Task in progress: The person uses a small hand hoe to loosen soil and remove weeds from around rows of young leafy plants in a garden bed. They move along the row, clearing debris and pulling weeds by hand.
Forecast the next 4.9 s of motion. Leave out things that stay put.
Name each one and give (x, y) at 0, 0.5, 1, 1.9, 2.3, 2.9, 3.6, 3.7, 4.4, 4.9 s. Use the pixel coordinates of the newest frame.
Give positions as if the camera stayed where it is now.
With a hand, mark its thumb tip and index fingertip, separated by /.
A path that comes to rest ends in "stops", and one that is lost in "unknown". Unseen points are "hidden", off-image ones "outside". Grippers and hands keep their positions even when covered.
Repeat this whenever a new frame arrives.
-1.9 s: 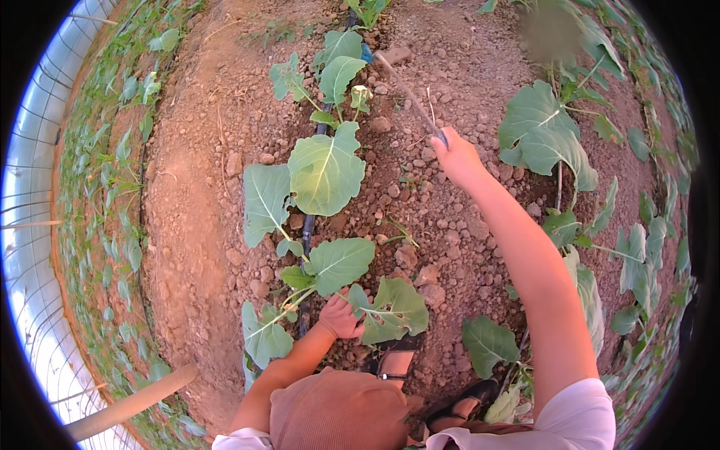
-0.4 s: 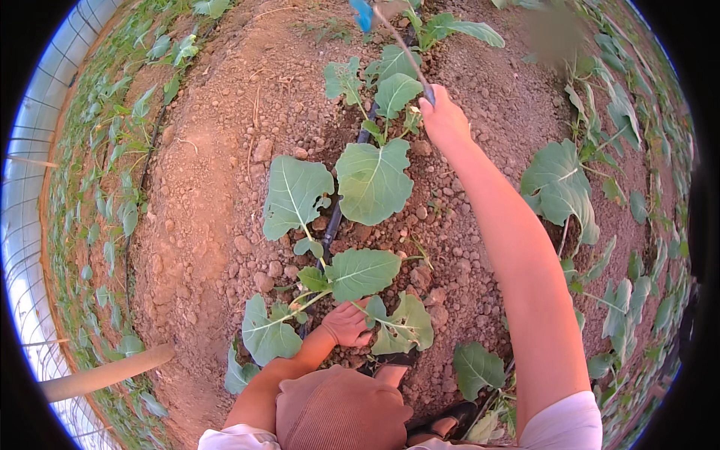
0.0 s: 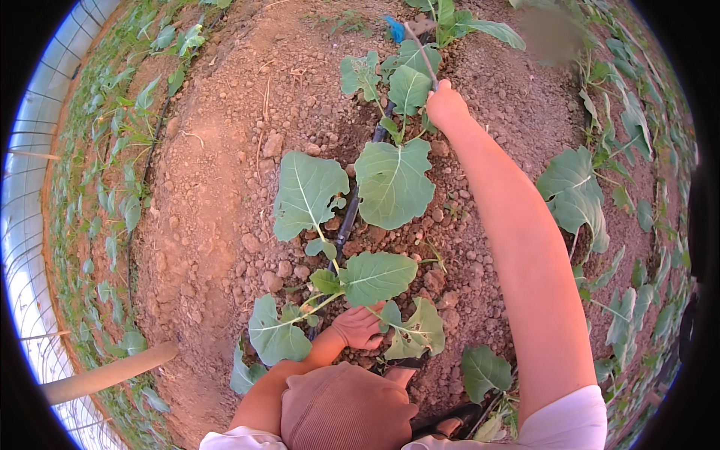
small hand hoe with blue ribbon: (423, 54) (426, 104) (397, 84) (467, 126) (473, 296) (505, 291) (468, 374) (465, 377) (369, 431) (139, 437)
left hand: (379, 337)/(382, 316) (378, 334)/(389, 311) (377, 336)/(383, 315) (374, 334)/(385, 311) (385, 349)/(390, 331) (510, 339)/(511, 345) (457, 396)/(458, 399) (453, 400)/(454, 403) (382, 445)/(397, 442) outside
right hand: (430, 93)/(442, 93) (446, 135)/(456, 129) (422, 123)/(433, 116) (455, 235)/(472, 228) (471, 381)/(483, 368) (504, 444)/(501, 449) outside outside outside outside

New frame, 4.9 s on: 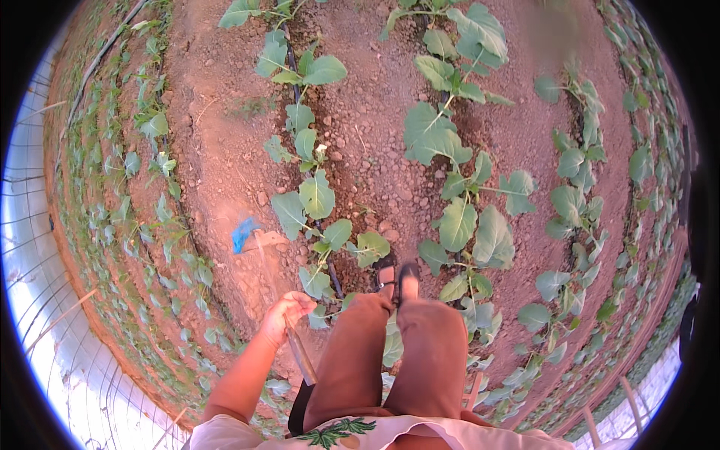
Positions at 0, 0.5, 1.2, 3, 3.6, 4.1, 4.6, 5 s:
small hand hoe with blue ribbon: (277, 301) (230, 243) (237, 62) (257, 32) (256, 25) (265, 17) stops
left hand: (294, 300)/(304, 297) (248, 238)/(260, 235) (250, 64)/(263, 63) (261, 21)/(272, 21) (261, 20)/(271, 22) (267, 14)/(277, 21) stops
right hand: (431, 333)/(430, 337) (447, 273)/(447, 280) (425, 159)/(426, 165) (425, 90)/(437, 91) (440, 66)/(446, 71) (453, 50)/(455, 45) (471, 43)/(474, 43) (420, 70)/(420, 66)

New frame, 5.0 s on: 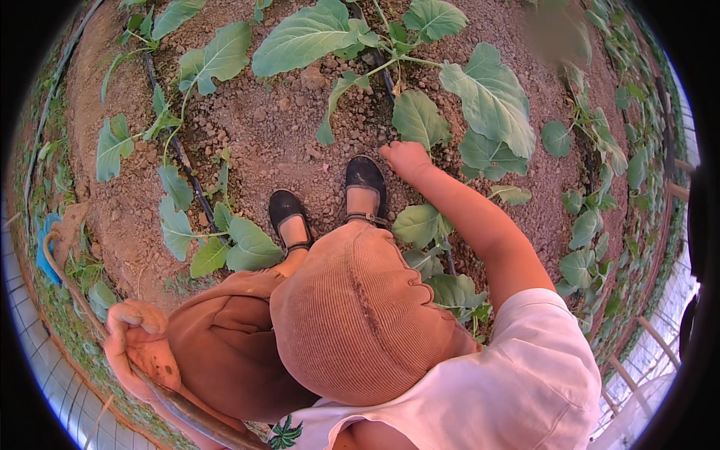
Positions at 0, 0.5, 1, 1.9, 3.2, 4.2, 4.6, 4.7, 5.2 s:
small hand hoe with blue ribbon: (115, 343) (120, 347) outside (525, 179) (457, 148) (469, 137) (494, 165) (531, 203) (477, 138)
right hand: (390, 163)/(388, 156) (501, 98)/(487, 91) (448, 430)/(399, 326) (523, 203)/(524, 200) (490, 213)/(497, 211) (489, 164)/(491, 142) (515, 220)/(520, 221) (530, 224)/(533, 230) (527, 213)/(527, 203)

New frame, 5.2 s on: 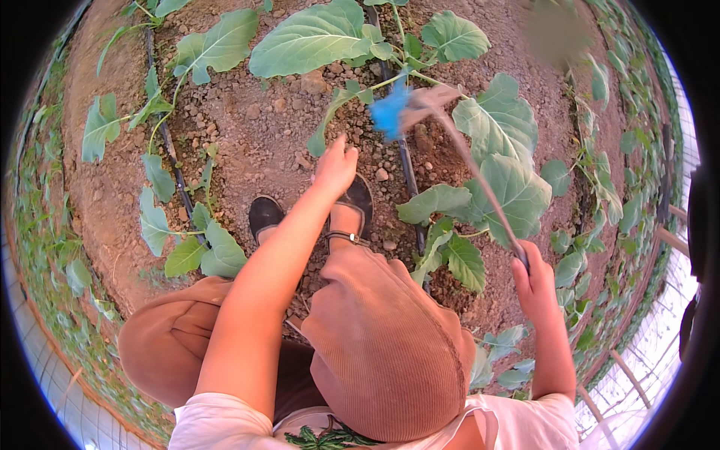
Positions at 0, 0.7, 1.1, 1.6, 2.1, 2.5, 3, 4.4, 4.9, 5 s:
small hand hoe with blue ribbon: (477, 174) (382, 121) (401, 150) (430, 237) (453, 148) (452, 12) (443, 28) (432, 28) outside outside
left hand: (357, 149)/(342, 134) (366, 113)/(350, 84) (408, 175)/(406, 141) (414, 239)/(425, 228) (365, 136)/(381, 133) (248, 165)/(252, 161) (243, 192)/(252, 189) (237, 213)/(244, 208) (236, 213)/(243, 209) unknown
right hand: (515, 261)/(517, 249) (412, 155)/(420, 169) (425, 186)/(431, 205) (459, 271)/(469, 286) (494, 241)/(505, 233) (469, 46)/(477, 60) (459, 65)/(468, 79) (454, 66)/(466, 72) (406, 40)/(414, 36) (399, 40)/(403, 35)

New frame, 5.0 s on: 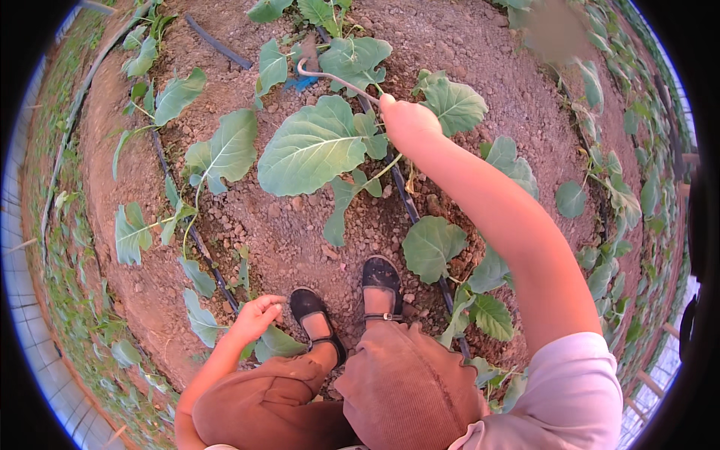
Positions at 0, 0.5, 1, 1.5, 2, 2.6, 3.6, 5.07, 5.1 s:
small hand hoe with blue ribbon: (347, 84) (387, 128) (395, 145) (319, 87) (352, 103) (302, 105) (201, 127) (200, 160) (199, 161)
right hand: (394, 119)/(396, 112) (432, 157)/(438, 147) (430, 169)/(441, 159) (349, 104)/(365, 112) (380, 126)/(397, 139) (373, 148)/(383, 135) (228, 132)/(242, 126) (223, 174)/(236, 172) (225, 175)/(238, 172)

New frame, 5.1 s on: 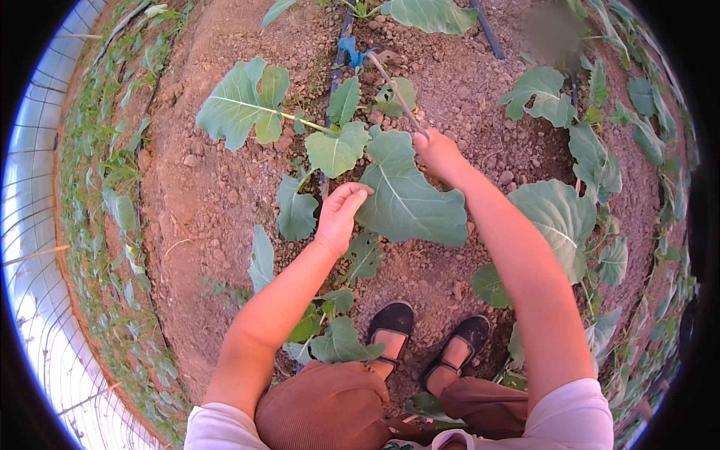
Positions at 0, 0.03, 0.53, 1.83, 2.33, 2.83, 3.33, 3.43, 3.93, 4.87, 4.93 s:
small hand hoe with blue ribbon: (397, 93) (396, 93) (492, 121) (398, 251) (396, 241) (378, 231) (368, 277) (370, 279) (418, 276) (352, 245) (357, 248)
left hand: (365, 193)/(371, 192) (363, 193)/(369, 192) (350, 170)/(357, 167) (366, 308)/(350, 276) (361, 318)/(351, 295) (358, 319)/(350, 301) (354, 319)/(348, 304) (354, 320)/(348, 304) (358, 312)/(352, 290) (316, 191)/(276, 158) (316, 198)/(282, 161)
right hand: (417, 134)/(424, 139) (419, 137)/(426, 143) (489, 177)/(493, 184) (424, 298)/(429, 301) (420, 288)/(422, 293) (394, 279)/(390, 285) (409, 323)/(414, 323) (413, 328)/(420, 330) (452, 322)/(458, 317) (395, 278)/(407, 277) (401, 282)/(413, 279)

